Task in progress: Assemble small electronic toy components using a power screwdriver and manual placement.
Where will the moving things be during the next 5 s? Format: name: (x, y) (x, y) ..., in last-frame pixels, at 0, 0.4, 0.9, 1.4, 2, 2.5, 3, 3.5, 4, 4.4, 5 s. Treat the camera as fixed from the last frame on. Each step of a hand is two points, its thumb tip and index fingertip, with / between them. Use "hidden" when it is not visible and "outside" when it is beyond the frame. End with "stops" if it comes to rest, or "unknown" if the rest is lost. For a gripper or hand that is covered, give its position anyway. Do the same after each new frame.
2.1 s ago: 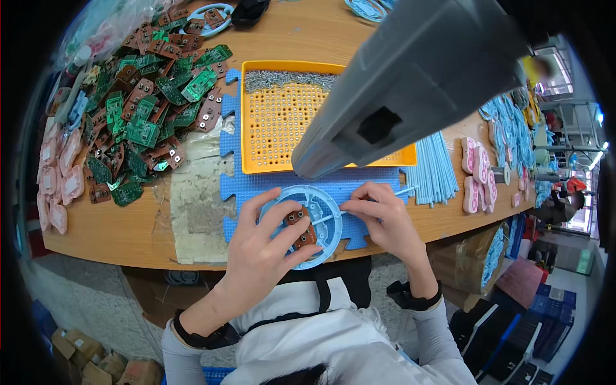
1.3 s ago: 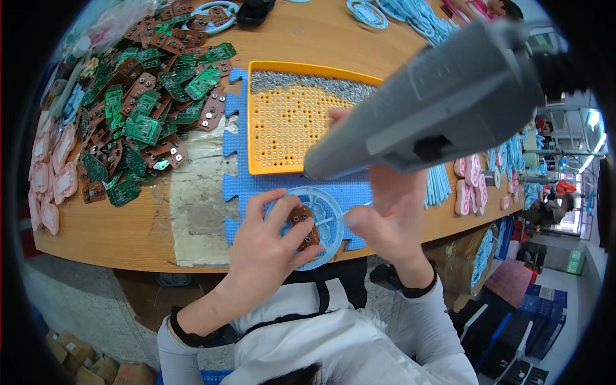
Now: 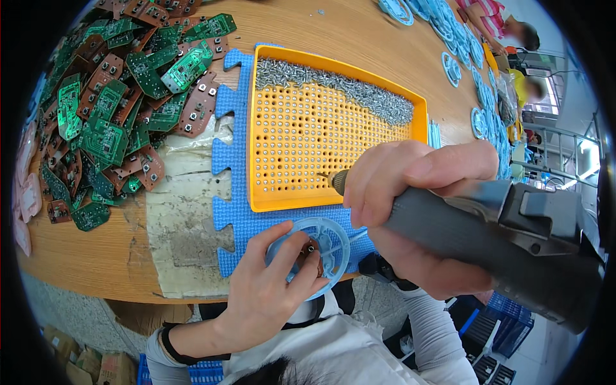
gray power screwdriver: (472, 231) (475, 300) (436, 327) (434, 320) (478, 236) (466, 232) (459, 341) (419, 356) (402, 356) (465, 325) (470, 222)
thin light blue rod: (358, 235) (373, 229) (374, 229) (369, 229) (370, 232) (359, 237) (371, 229) (372, 232) (373, 233) (370, 225) (362, 232)
left hand: (316, 284)/(314, 259) (311, 279)/(313, 255) (312, 279)/(314, 257) (314, 282)/(319, 255) (319, 288)/(314, 260) (323, 290)/(314, 261) (313, 274)/(316, 255) (316, 275)/(321, 255) (316, 271)/(317, 256) (316, 271)/(319, 251) (322, 275)/(321, 253)
right hand: (475, 343)/(432, 167) (503, 368)/(513, 296) (419, 345)/(426, 328) (401, 348)/(403, 321) (519, 319)/(500, 192) (487, 324)/(453, 164) (454, 381)/(459, 351) (377, 376)/(386, 363) (359, 377)/(365, 366) outside/(467, 367) (493, 313)/(442, 158)

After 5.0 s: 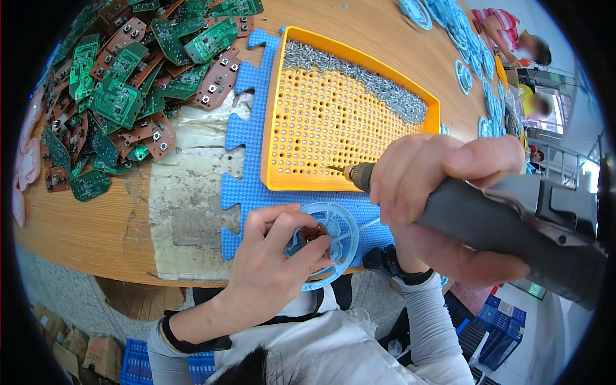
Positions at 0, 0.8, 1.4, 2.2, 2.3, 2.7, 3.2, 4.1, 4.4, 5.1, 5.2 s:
gray power screwdriver: (481, 217) (463, 334) (426, 349) (482, 303) (491, 269) (480, 224) (473, 237) (491, 272) (454, 315) (455, 314) (465, 321)
thin light blue rod: (369, 224) (379, 218) (377, 219) (380, 218) (374, 222) (369, 224) (369, 225) (377, 223) (380, 219) (373, 229) (372, 230)
right hand: (505, 303)/(468, 144) (468, 383)/(476, 337) (383, 365)/(402, 348) (503, 372)/(506, 332) (518, 360)/(534, 267) (490, 329)/(469, 185) (478, 344)/(453, 195) (530, 366)/(545, 254) outside/(453, 315) (405, 330)/(383, 298) (402, 336)/(387, 293)

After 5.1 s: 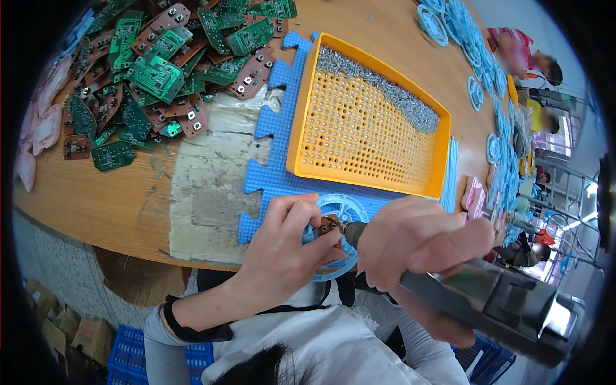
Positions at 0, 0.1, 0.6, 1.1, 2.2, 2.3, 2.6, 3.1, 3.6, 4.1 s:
gray power screwdriver: (462, 284) (471, 290) (551, 264) (554, 242) stops
light blue steering wheel back shell: (332, 236) (334, 236) (327, 242) (307, 241) hidden hidden hidden hidden (344, 255) (334, 246)
brown circuit board: (328, 228) (330, 228) (322, 235) (299, 240) hidden hidden hidden hidden (337, 251) hidden
thin light blue rod: (378, 222) (377, 223) (369, 226) (367, 210) hidden hidden hidden (330, 199) (386, 210) (399, 209)
light blue steering wheel front shell: hidden hidden hidden hidden hidden hidden (489, 123) (451, 90) (497, 167) (372, 262)
light blue steering wheel front shell: hidden hidden hidden hidden hidden hidden (487, 108) (452, 94) (455, 100) (455, 100)
light blue steering wheel front shell: hidden hidden hidden hidden hidden hidden (492, 101) (470, 93) stops
left hand: (332, 256)/(334, 235) (331, 255)/(333, 234) (322, 253)/(329, 235) (294, 247)/(307, 232) (254, 256)/(260, 235) (252, 257)/(258, 236) (247, 256)/(250, 233) (273, 244)/(279, 212) (314, 263)/(333, 239) (334, 275)/(325, 225)
right hand: (417, 302)/(396, 275) (413, 310)/(400, 269) (473, 256)/(447, 180) (431, 157)/(430, 120) (497, 136)/(501, 148) (498, 136)/(501, 148) (486, 117)/(491, 122) (442, 93)/(455, 75) (522, 170)/(492, 146) (388, 291)/(420, 240)

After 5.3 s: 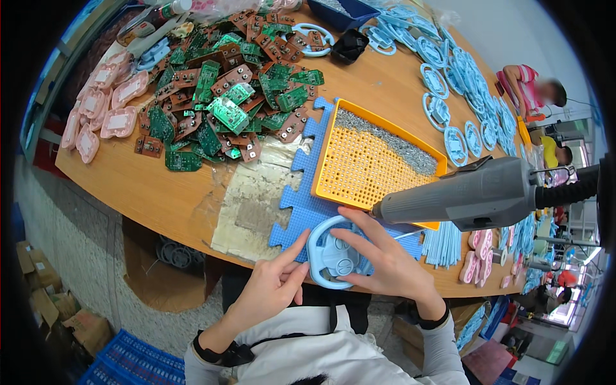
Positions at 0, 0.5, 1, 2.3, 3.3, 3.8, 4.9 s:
gray power screwdriver: (457, 197) (457, 197) (457, 197) (457, 197) (463, 187) (449, 182) (444, 236)
light blue steering wheel back shell: (341, 254) (341, 254) (341, 254) (343, 281) (346, 254) (347, 254) (345, 260)
thin light blue rod: (404, 236) (404, 236) (404, 236) (416, 252) (395, 251) (392, 254) (391, 259)
light blue steering wheel front shell: (341, 252) (341, 253) (338, 258) (345, 286) (345, 259) (346, 259) (344, 266)
left hand: (305, 270)/(306, 231) (320, 265)/(311, 226) (327, 265)/(323, 241) (360, 293)/(367, 266) (352, 284)/(372, 265) (353, 283)/(374, 265) (343, 290)/(360, 272)
right hand: (344, 278)/(334, 233) (342, 281)/(335, 232) (313, 292)/(310, 230) (372, 279)/(367, 260) (494, 236)/(449, 153) (483, 228)/(440, 146) (438, 256)/(446, 226)

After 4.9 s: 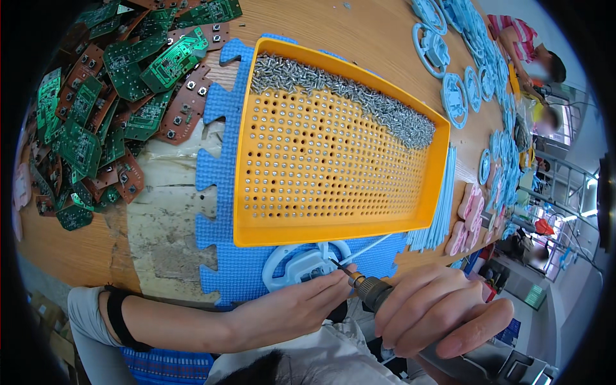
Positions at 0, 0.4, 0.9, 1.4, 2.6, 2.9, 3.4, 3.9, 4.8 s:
gray power screwdriver: (448, 332) (424, 353) (437, 343) (488, 270) (423, 363) (405, 361) (382, 364) (464, 339) (477, 346)
light blue steering wheel back shell: (308, 269) (308, 270) (307, 269) (309, 269) (316, 265) (315, 266) (320, 265) (315, 264) (319, 266)
thin light blue rod: (367, 248) (365, 248) (365, 248) (364, 251) (373, 248) (371, 246) (380, 246) (364, 251) (379, 247)
left hand: (310, 306)/(328, 280) (313, 308)/(325, 287) (306, 309)/(329, 285) (316, 303)/(344, 276) (316, 305)/(342, 278) (312, 308)/(325, 286) (321, 307)/(340, 281) (316, 308)/(344, 281) (316, 311)/(348, 286)
right hand: (430, 374)/(455, 340) (395, 366)/(407, 355) (396, 383)/(406, 375) (488, 296)/(503, 221) outside outside/(395, 370) outside/(353, 380) outside outside/(532, 371)

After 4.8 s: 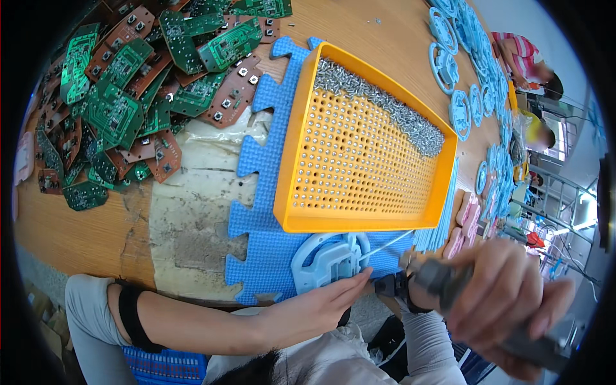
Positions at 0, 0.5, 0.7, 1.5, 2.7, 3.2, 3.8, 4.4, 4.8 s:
gray power screwdriver: (491, 313) (386, 359) (368, 363) (473, 326) (472, 343) (390, 370) (377, 371) (505, 288) (503, 256)
light blue steering wheel back shell: (330, 262) (330, 258) (331, 258) (327, 260) (324, 247) (325, 250) stops
light blue steering wheel front shell: (330, 265) (330, 262) (331, 262) (327, 263) (323, 250) (325, 253) stops
left hand: (327, 305)/(358, 281) (326, 304)/(365, 283) (330, 306)/(359, 282) (323, 308)/(347, 282) (325, 288)/(356, 259) (311, 293)/(356, 263) (317, 297)/(361, 265) (320, 294)/(354, 262) (322, 296)/(363, 264)
right hand: (528, 353)/(543, 319) outside outside outside/(494, 368) outside/(503, 367) outside outside/(353, 381) (511, 366)/(528, 256) (498, 336)/(484, 182)

